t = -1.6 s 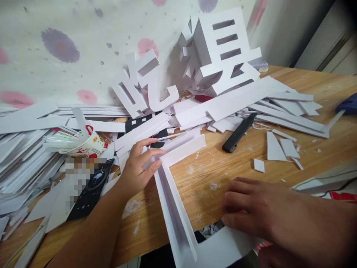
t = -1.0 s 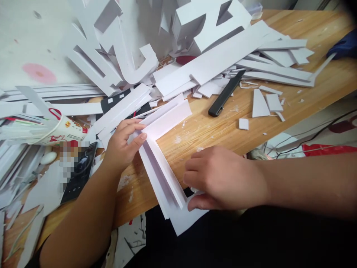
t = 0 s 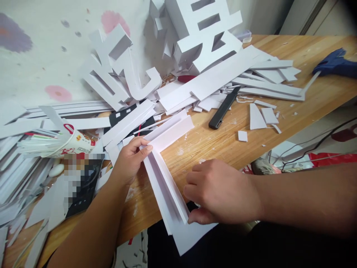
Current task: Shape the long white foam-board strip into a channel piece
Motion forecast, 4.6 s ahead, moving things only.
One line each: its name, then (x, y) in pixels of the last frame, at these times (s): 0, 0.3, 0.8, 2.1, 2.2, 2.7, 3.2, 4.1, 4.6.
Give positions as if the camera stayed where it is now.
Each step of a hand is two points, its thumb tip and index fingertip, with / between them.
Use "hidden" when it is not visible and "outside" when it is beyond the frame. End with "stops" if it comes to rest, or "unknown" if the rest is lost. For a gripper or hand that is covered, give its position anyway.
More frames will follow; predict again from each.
right hand: (190, 221)/(196, 198) (190, 219)/(195, 198) (189, 218)/(196, 203) (197, 209)/(193, 196) (189, 172)/(176, 172) (172, 143)/(150, 149) (168, 142)/(148, 145) (171, 162)/(155, 149) (166, 152)/(167, 156)

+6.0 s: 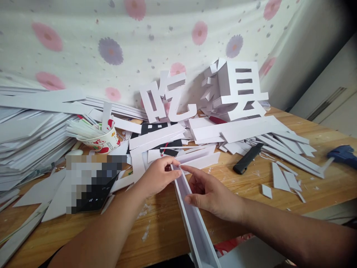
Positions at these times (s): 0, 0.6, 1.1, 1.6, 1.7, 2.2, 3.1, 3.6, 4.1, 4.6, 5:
right hand: (185, 201)/(178, 168) (188, 199)/(179, 168) (186, 195)/(179, 172) (186, 194)/(183, 171) (186, 193)/(182, 172) (184, 195)/(178, 172) (188, 198)/(200, 206) (190, 193)/(197, 203) (190, 193)/(198, 203) (192, 193)/(198, 204) (190, 192)/(196, 202)

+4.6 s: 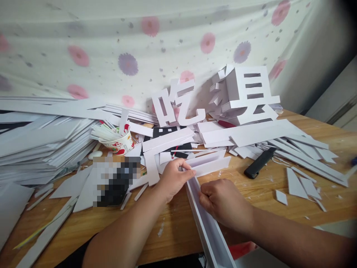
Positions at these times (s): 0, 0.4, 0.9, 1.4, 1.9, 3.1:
right hand: (203, 194)/(210, 205) (201, 193)/(207, 203) (200, 192)/(210, 206) (197, 192)/(209, 207) (203, 204)/(195, 183) (205, 209)/(193, 182)

